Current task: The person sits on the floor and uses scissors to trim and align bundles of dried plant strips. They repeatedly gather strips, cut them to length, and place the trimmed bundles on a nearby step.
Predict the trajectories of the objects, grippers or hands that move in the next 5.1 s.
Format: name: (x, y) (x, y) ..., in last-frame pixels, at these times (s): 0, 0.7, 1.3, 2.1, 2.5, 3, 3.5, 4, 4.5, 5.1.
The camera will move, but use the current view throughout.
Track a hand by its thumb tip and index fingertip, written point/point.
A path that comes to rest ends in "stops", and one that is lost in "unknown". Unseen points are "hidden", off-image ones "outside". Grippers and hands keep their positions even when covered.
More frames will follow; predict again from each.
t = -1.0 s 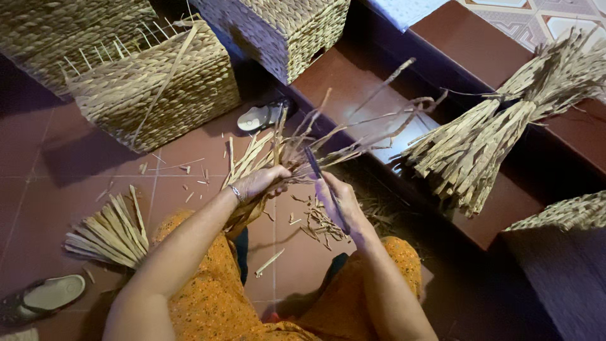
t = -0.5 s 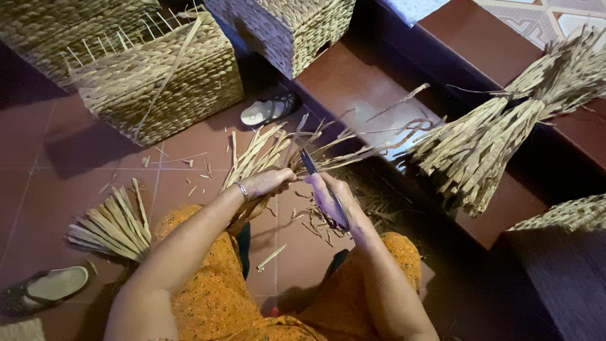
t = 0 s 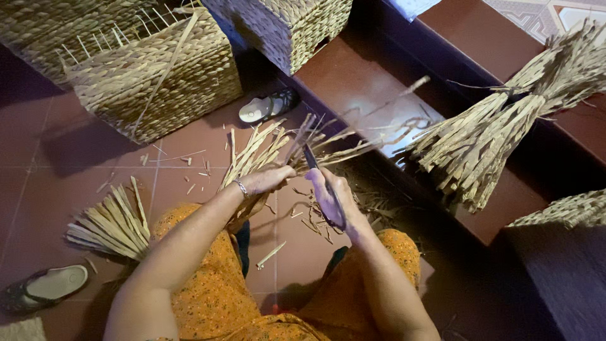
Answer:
black metal scissors: (321, 180) (341, 173) (369, 166) (398, 168) (403, 169) (371, 173) (390, 172) (371, 177) (307, 187) (300, 181)
loose bunch of dried plant strips: (282, 168) (283, 168) (284, 165) (288, 181) (279, 164) (282, 168) (281, 169) (268, 156) (264, 157) (268, 162)
left hand: (293, 173)/(287, 179) (293, 177)/(291, 182) (293, 171)/(289, 153) (290, 193)/(295, 177) (286, 168)/(271, 181) (287, 178)/(283, 176) (287, 180)/(285, 172) (277, 163)/(271, 167) (279, 165)/(277, 162) (281, 164)/(281, 162)
right hand: (315, 170)/(308, 176) (341, 159)/(325, 163) (371, 155)/(356, 153) (397, 157)/(388, 156) (419, 160)/(386, 154) (386, 157)/(356, 163) (407, 157)/(377, 162) (378, 168)/(354, 162) (306, 178)/(292, 182) (300, 168)/(287, 180)

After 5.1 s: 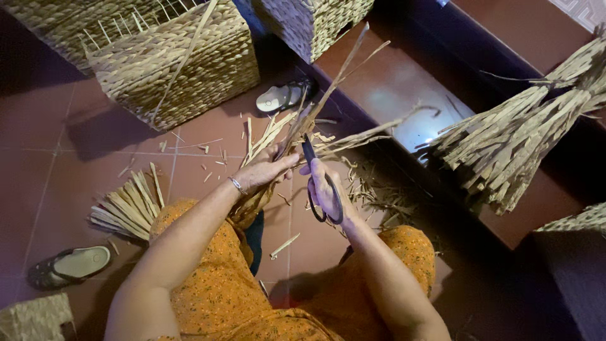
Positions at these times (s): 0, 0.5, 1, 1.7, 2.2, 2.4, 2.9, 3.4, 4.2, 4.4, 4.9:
black metal scissors: (316, 176) (316, 178) (313, 179) (353, 166) (317, 190) (315, 183) (318, 176) (324, 183) (322, 179) (322, 182) (332, 175)
loose bunch of dried plant strips: (284, 154) (275, 151) (273, 149) (264, 146) (259, 140) (267, 145) (268, 149) (254, 142) (258, 143) stops
left hand: (297, 157)/(297, 154) (287, 147)/(291, 148) (288, 150)/(287, 148) (281, 152)/(277, 154) (268, 142)/(273, 150) (277, 149)/(277, 156) (282, 153)/(287, 159) (267, 146)/(268, 154) (274, 149)/(267, 166) (271, 152)/(272, 157) (274, 149)/(266, 165)
right hand: (316, 163)/(303, 174) (319, 162)/(303, 174) (307, 167)/(300, 172) (367, 151)/(340, 150) (316, 183)/(303, 180) (314, 172)/(301, 176) (320, 161)/(305, 172) (316, 169)/(311, 171) (314, 167)/(312, 166) (313, 169)/(315, 169) (332, 162)/(319, 170)

